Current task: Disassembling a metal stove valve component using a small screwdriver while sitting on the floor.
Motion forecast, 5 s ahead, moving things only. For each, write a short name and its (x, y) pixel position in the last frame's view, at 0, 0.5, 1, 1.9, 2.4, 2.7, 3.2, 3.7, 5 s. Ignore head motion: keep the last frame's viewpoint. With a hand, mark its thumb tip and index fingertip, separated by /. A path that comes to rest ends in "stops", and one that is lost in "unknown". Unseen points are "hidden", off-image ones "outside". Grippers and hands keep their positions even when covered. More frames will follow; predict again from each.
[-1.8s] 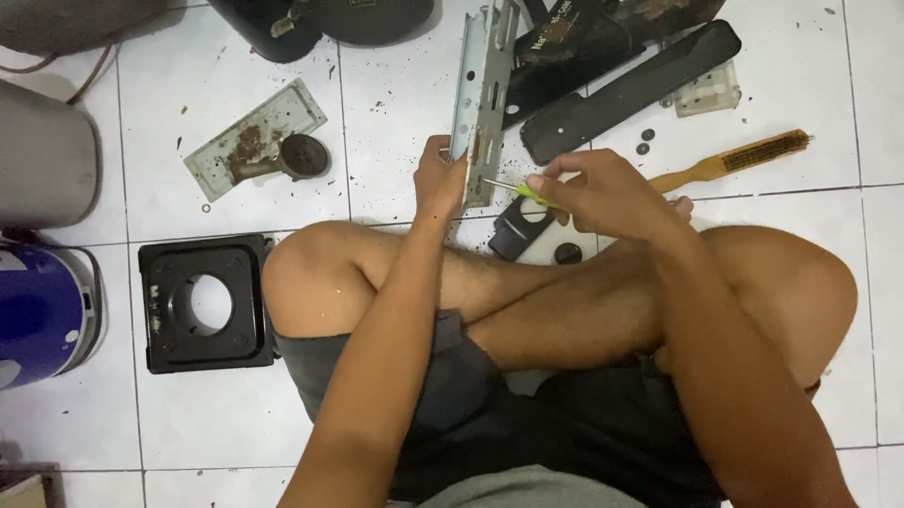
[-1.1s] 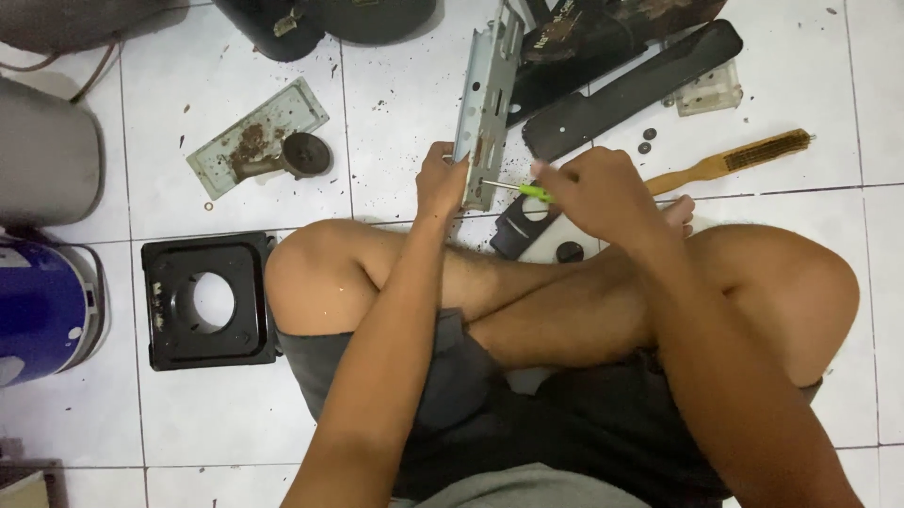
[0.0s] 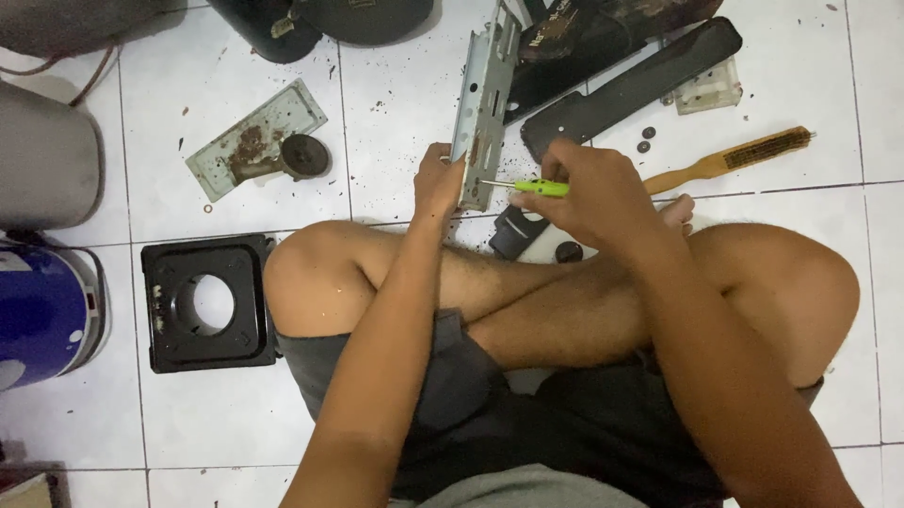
right hand: (525, 199)/(553, 182) (525, 196)/(553, 181) (531, 184)/(560, 209) (523, 199)/(551, 180) (532, 203)/(552, 183) (535, 180)/(558, 204) (542, 161)/(558, 221) (535, 176)/(560, 217) (534, 207)/(554, 188)

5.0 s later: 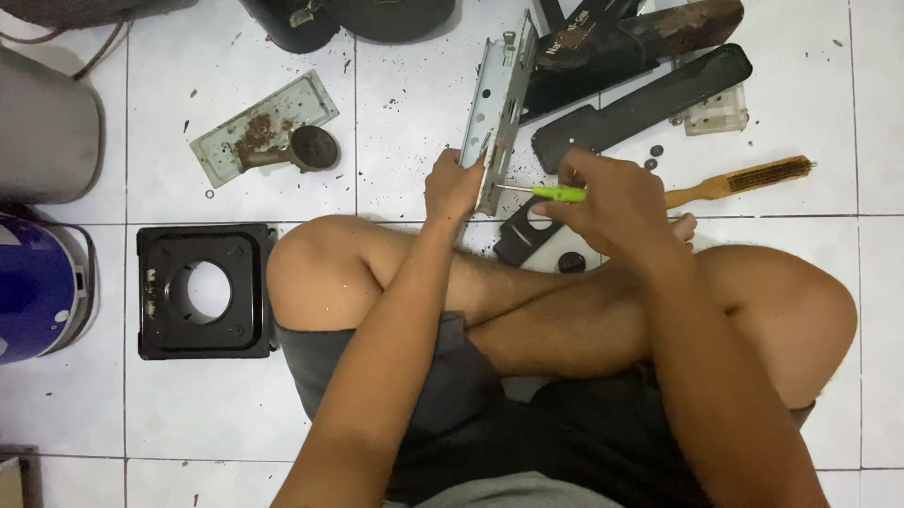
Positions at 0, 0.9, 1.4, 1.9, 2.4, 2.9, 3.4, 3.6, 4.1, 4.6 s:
small green-handled screwdriver: (548, 192) (540, 171) (535, 171) (535, 175) (533, 177) (541, 172) stops
left hand: (486, 153)/(462, 162) (479, 147)/(474, 167) (490, 175)/(464, 148) (487, 203)/(496, 174) (486, 193)/(487, 166) (498, 184)/(492, 158) (499, 186)/(487, 171) (507, 192)/(493, 166) (493, 170)/(491, 170) (490, 176)/(489, 175)
right hand: (547, 211)/(566, 193) (519, 182)/(536, 177) (504, 198)/(517, 177) (507, 200)/(525, 179) (503, 200)/(531, 174) (506, 193)/(534, 167) (513, 199)/(531, 174) (513, 201)/(540, 172) (521, 204)/(536, 174) (509, 200)/(525, 170)

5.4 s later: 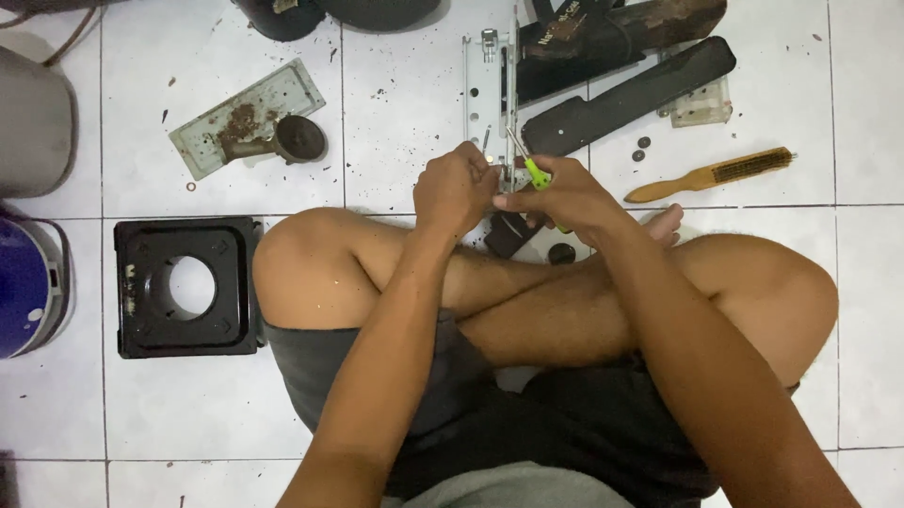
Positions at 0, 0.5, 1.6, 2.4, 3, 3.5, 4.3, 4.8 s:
small green-handled screwdriver: (535, 172) (536, 173) (535, 172) (533, 169) (536, 159) stops
slotted silver metal bracket: (490, 107) (491, 110) (454, 144) (449, 149) (450, 170) (453, 173) (450, 167) (453, 163)
metal gas valve with thin pipe: (500, 176) (503, 181) (485, 193) (490, 199) (481, 198) (489, 213) (501, 201) (507, 192)
left hand: (489, 174)/(480, 175) (489, 174)/(482, 179) (466, 168)/(463, 179) (471, 170)/(472, 180) (470, 178)/(469, 183) (475, 184)/(472, 187) (483, 171)/(495, 171) (485, 174)/(493, 172)
right hand: (498, 201)/(520, 166) (498, 205)/(516, 171) (529, 195)/(526, 178) (532, 184)/(535, 177) (536, 177)/(542, 172) (542, 170)/(543, 167) (539, 170)/(544, 166) (547, 168)/(541, 164)

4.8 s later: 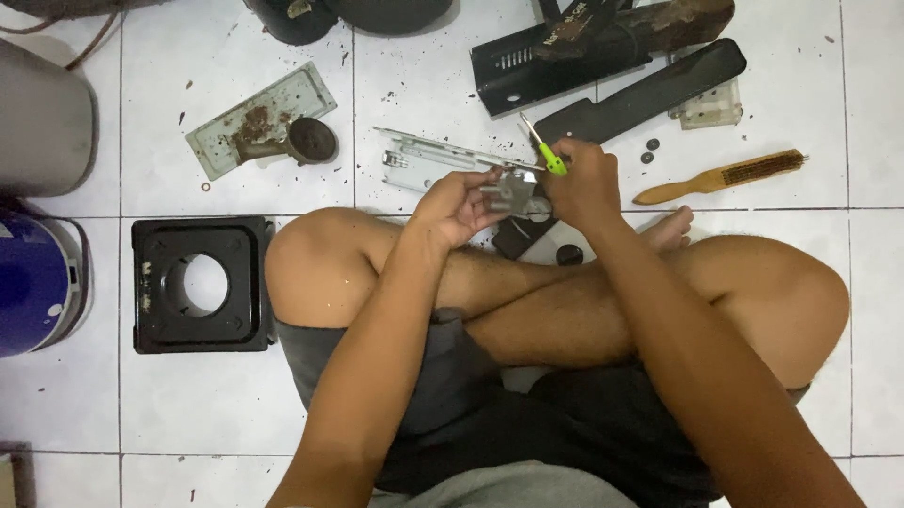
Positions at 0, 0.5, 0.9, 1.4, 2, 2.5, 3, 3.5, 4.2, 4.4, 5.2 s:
slotted silver metal bracket: (459, 164) (471, 157) (455, 151) (445, 153) (443, 150) (440, 159) (445, 135) (440, 137) (439, 139) (442, 136) (446, 136)
metal gas valve with thin pipe: (513, 192) (505, 187) (484, 194) (482, 181) (466, 189) (458, 184) (464, 190) (466, 194) (470, 200) (472, 198) (479, 205)
left hand: (491, 174)/(499, 172) (468, 156)/(480, 155) (455, 155)/(470, 164) (459, 138)/(471, 147) (476, 123)/(473, 151) (459, 122)/(461, 146) (474, 144)/(463, 152) (478, 151)/(460, 162) (478, 158)/(469, 163) (476, 158)/(467, 161) (486, 162)/(488, 176)
right hand: (553, 168)/(547, 163) (562, 168)/(555, 158) (535, 159)/(534, 144) (564, 188)/(564, 176) (535, 170)/(537, 131) (528, 167)/(518, 154) (532, 162)/(533, 153) (518, 165)/(512, 155) (519, 156)/(516, 157) (520, 166)/(516, 162) (528, 165)/(521, 164)

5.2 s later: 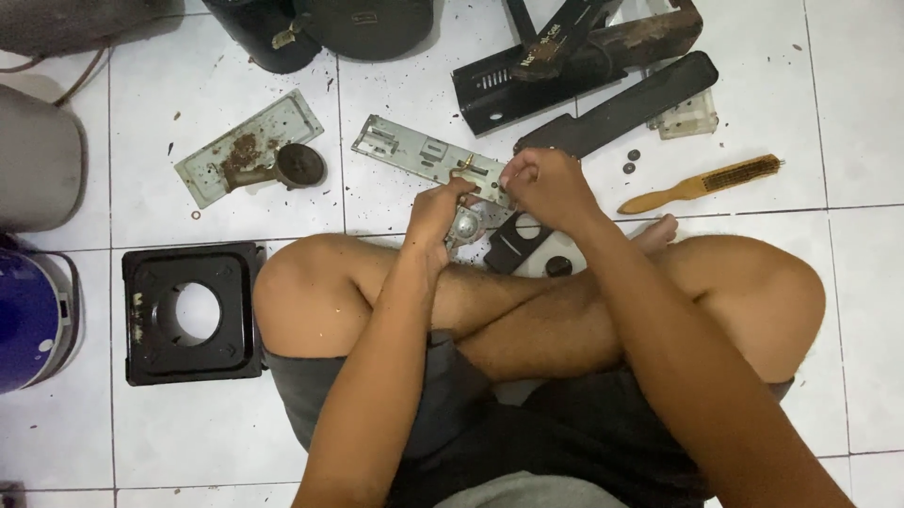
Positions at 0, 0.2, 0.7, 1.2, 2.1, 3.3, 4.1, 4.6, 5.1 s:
slotted silver metal bracket: (432, 159) (431, 161) (430, 161) (428, 156) (429, 157) (428, 154) (428, 154) (442, 163) (458, 159)
right hand: (514, 184)/(507, 183) (510, 189)/(505, 183) (502, 193)/(501, 187) (505, 190)/(501, 185) (499, 198)/(496, 189) (495, 197)/(492, 193) (497, 199)/(498, 192) (534, 177)/(533, 169) (728, 126)/(723, 126)

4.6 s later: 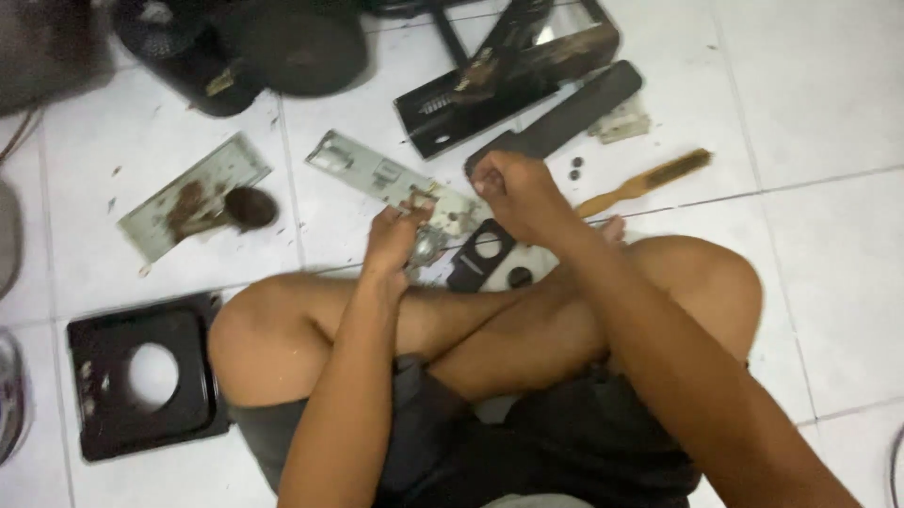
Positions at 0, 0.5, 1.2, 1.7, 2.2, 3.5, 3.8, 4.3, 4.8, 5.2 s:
small green-handled screwdriver: hidden (518, 209) (518, 209) (518, 209) hidden (503, 202) (497, 180) (486, 180) (496, 171) (483, 174)
slotted silver metal bracket: (393, 183) (407, 179) (409, 174) (407, 176) (389, 173) (366, 168) stops
metal gas valve with thin pipe: (427, 246) (439, 243) (440, 242) (437, 240) (425, 243) (420, 205) (427, 201) (443, 200) (450, 196) (442, 196)
left hand: (437, 199)/(419, 205) (442, 201)/(439, 207) (446, 194)/(444, 202) (440, 196)/(437, 206) (421, 192)/(425, 191) (399, 182)/(417, 170) (409, 183)/(425, 168) (438, 183)/(446, 167) (425, 168)/(446, 170) (418, 170)/(437, 178)
right hand: (481, 190)/(480, 181) (661, 122)/(657, 122) (661, 109)/(656, 113) (574, 120)/(568, 116) (467, 206)/(447, 178) (519, 218)/(530, 219) (504, 195)/(522, 200) (475, 209)/(475, 201) (476, 191)/(479, 200) (467, 187)/(477, 209)

